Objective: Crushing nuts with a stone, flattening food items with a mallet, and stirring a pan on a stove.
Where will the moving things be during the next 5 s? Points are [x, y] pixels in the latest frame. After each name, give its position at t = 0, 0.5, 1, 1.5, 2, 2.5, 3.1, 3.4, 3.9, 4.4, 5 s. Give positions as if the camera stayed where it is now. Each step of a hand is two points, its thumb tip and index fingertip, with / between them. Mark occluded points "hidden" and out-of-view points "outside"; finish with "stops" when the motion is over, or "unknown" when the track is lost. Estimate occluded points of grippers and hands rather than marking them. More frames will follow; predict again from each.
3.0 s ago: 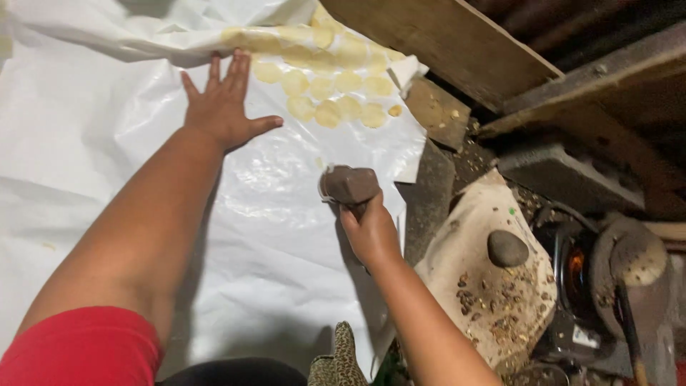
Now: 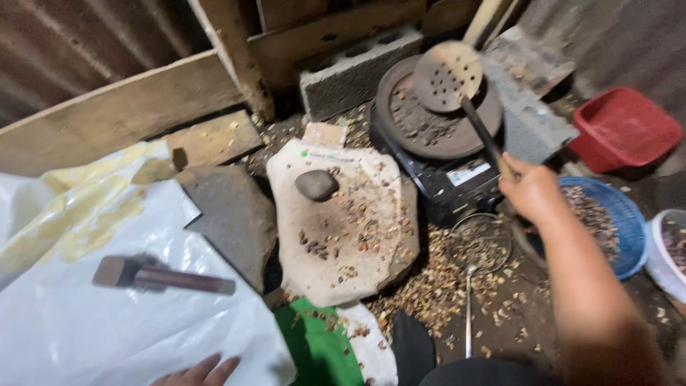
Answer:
round grey stone: [316, 184] [316, 184] [316, 184] [360, 191] [356, 230] [363, 236] [362, 219] [357, 224] [346, 214] [327, 215] [328, 214]
perforated metal skimmer with wooden handle: [472, 113] [456, 126] stops
handful of nuts: [314, 246] [319, 250] [320, 255] [329, 237] [310, 228] [290, 229] stops
left hand: [219, 385]/[233, 362] outside/[277, 345] [334, 290]/[304, 238] [342, 244]/[322, 208] [326, 239]/[322, 228] [336, 235]/[327, 218] [321, 233]/[318, 228] [334, 233]/[325, 227] [319, 236]/[316, 230] [319, 234]/[313, 224] [315, 230]/[312, 228]
right hand: [504, 184]/[504, 159] [332, 242]/[312, 237] [345, 237]/[344, 230] [351, 198]/[353, 178] [345, 236]/[351, 216] [355, 242]/[361, 223] [350, 222]/[361, 206] [351, 229]/[354, 211] [336, 219]/[342, 201] [321, 222]/[323, 202] [325, 226]/[324, 207]

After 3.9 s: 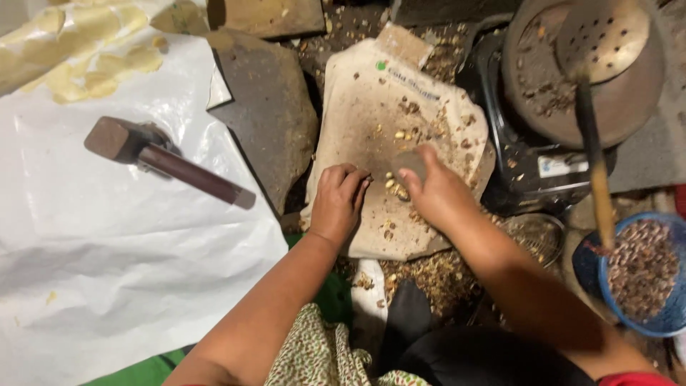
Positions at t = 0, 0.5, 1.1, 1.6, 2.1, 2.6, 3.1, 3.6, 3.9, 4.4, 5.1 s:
round grey stone: [408, 168] [388, 163] [387, 159] [378, 161] [391, 159] [383, 164] [377, 162] [400, 165] [394, 172] [392, 174] [372, 162]
left hand: [369, 183]/[367, 174] [368, 180]/[366, 166] [366, 174]/[363, 169] [356, 184]/[354, 167] [358, 173]/[360, 163] [361, 171]/[360, 165] [354, 177]/[356, 163] [380, 182]/[373, 173] [362, 177]/[363, 163] [371, 175]/[360, 167] [349, 170]/[347, 146]
right hand: [400, 173]/[412, 151] [384, 172]/[392, 146] [384, 176]/[388, 151] [375, 175]/[379, 144] [393, 167]/[399, 144] [381, 177]/[378, 153] [372, 181]/[378, 149] [397, 173]/[407, 146] [388, 180]/[400, 158] [389, 183]/[394, 158] [367, 177]/[374, 154]

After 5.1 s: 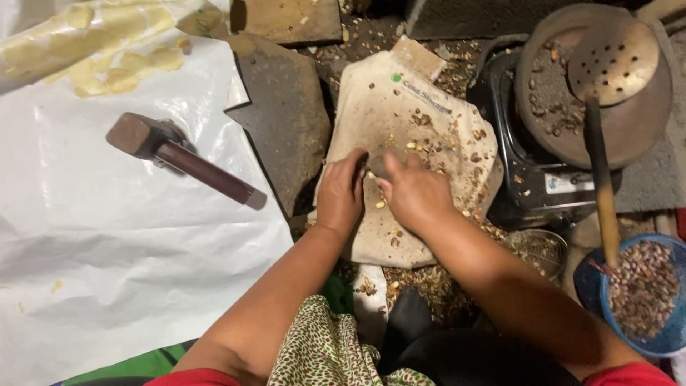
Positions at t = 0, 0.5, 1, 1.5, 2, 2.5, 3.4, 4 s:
round grey stone: [385, 166] [368, 171] [385, 171] [386, 161] [395, 138] [403, 130] stops
left hand: [362, 173]/[361, 150] [349, 186]/[352, 175] [366, 172]/[359, 145] [361, 183]/[352, 151] [362, 184]/[365, 158] [381, 160]/[374, 165] [358, 201]/[368, 208] [367, 213]/[369, 204]
right hand: [380, 181]/[388, 159] [367, 188]/[369, 159] [378, 186]/[387, 163] [376, 173]/[393, 155] [390, 150]/[395, 119] [405, 204]/[399, 195] [400, 194]/[396, 190] [410, 209]/[405, 206]

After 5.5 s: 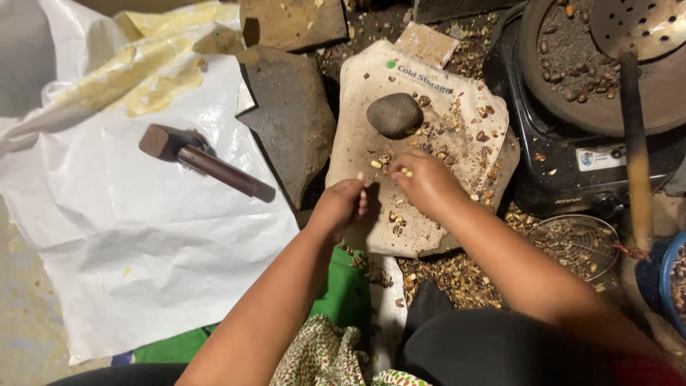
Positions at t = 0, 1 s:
handful of nuts: [360, 182] [392, 198]
left hand: [361, 176]/[366, 192] [383, 173]/[398, 179]

